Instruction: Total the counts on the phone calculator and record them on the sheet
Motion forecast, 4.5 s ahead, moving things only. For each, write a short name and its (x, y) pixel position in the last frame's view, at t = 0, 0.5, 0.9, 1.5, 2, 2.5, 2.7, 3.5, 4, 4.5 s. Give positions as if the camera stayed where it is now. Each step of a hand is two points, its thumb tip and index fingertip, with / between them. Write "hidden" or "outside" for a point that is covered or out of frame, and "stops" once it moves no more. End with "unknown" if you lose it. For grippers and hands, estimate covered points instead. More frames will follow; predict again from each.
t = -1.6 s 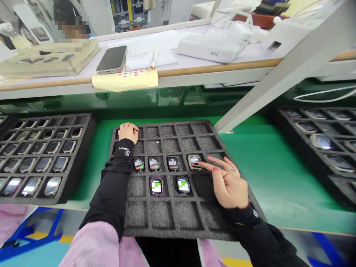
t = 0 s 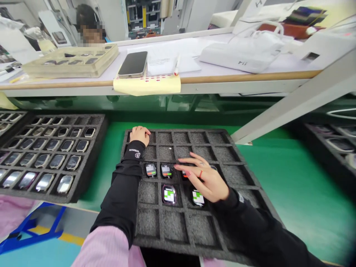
right hand: (187, 171)/(175, 166) (187, 170)/(190, 145) (185, 170)/(181, 153) (165, 187)/(160, 186) (179, 179)/(172, 175) (193, 167)/(184, 170) (208, 157)/(196, 168) (227, 139)/(229, 153) (221, 141)/(222, 153) (221, 141)/(221, 154)

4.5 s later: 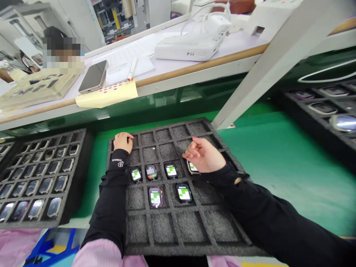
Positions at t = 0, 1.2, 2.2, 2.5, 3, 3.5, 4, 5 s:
purple smartwatch: (155, 197) (155, 197) (155, 197) (155, 197) (155, 197) (155, 197) (155, 200) (156, 173)
left hand: (129, 140)/(132, 139) (129, 140)/(132, 139) (129, 139)/(133, 139) (129, 140)/(132, 139) (129, 140)/(132, 139) (127, 136)/(131, 133) (155, 192)/(156, 182) (160, 187)/(159, 173)
right hand: (192, 137)/(195, 149) (190, 137)/(194, 149) (188, 138)/(193, 149) (188, 138)/(192, 150) (189, 137)/(192, 149) (189, 134)/(186, 149) (175, 153)/(172, 162) (169, 178)/(163, 176)

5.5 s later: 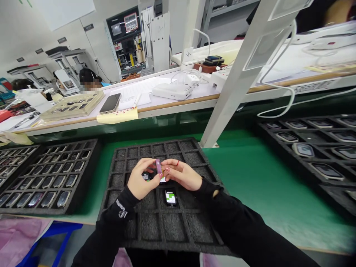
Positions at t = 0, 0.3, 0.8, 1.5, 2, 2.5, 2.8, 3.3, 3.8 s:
purple smartwatch: (159, 167) (159, 166) (164, 168) (148, 148) (137, 150) (129, 151) (130, 151) (147, 159) (153, 160)
left hand: (160, 175)/(159, 162) (162, 172)/(164, 162) (167, 174)/(168, 162) (155, 153)/(147, 143) (140, 151)/(136, 145) (133, 151)/(128, 146) (135, 151)/(130, 146) (152, 164)/(147, 152) (158, 165)/(157, 154)
right hand: (165, 170)/(162, 166) (169, 169)/(169, 166) (167, 169)/(170, 165) (168, 178)/(175, 188) (166, 178)/(172, 189) (164, 179)/(170, 188) (172, 160)/(172, 170) (177, 145)/(176, 154) (174, 136)/(173, 144)

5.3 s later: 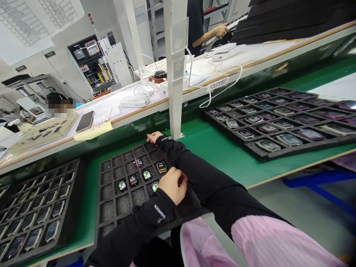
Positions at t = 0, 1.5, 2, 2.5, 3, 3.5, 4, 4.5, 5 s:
left hand: (184, 180)/(186, 181) outside outside outside (172, 178)/(171, 184) (190, 199)/(181, 205) (148, 164)/(147, 168) (130, 161)/(130, 160) (143, 168)/(139, 158)
right hand: (145, 137)/(147, 138) (155, 125)/(154, 131) (148, 121)/(145, 125) (145, 122)/(143, 130) (123, 155)/(135, 161) (128, 153)/(133, 167) (144, 151)/(149, 162) (151, 151)/(156, 159) (151, 152)/(155, 160)

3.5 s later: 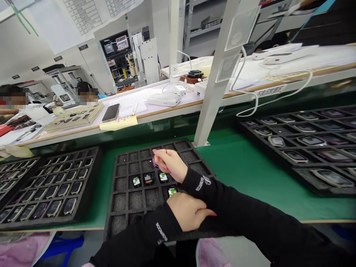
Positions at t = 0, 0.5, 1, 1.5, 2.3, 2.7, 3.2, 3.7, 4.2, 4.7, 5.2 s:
purple smartwatch: (155, 162) (155, 162) (155, 162) (157, 161) (158, 161) (147, 149) (139, 152) (145, 157) stops
left hand: (215, 213)/(201, 215) (169, 164)/(166, 168) (148, 157)/(147, 156) (160, 167)/(156, 157) (163, 167)/(162, 157) (151, 153)/(146, 146) (145, 156)/(138, 148) (152, 161)/(146, 152) stops
right hand: (153, 149)/(156, 164) (168, 150)/(170, 162) (172, 152)/(175, 161) (172, 153)/(174, 162) (172, 154)/(174, 162) (172, 154)/(174, 162) (172, 154)/(175, 162) (170, 155)/(173, 161) (182, 164)/(184, 170) (177, 167)/(180, 171) (172, 169)/(177, 170)

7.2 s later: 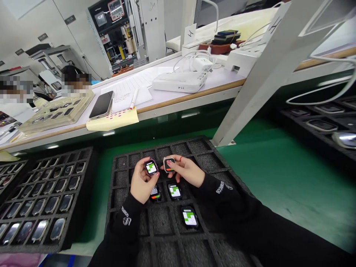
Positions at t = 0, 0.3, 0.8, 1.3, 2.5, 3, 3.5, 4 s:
left hand: (159, 173)/(150, 159) (160, 174)/(150, 159) (161, 171)/(149, 156) (162, 170)/(149, 155) (153, 165)/(146, 154) (153, 164)/(146, 154) (153, 164)/(146, 154) (155, 166)/(149, 155)

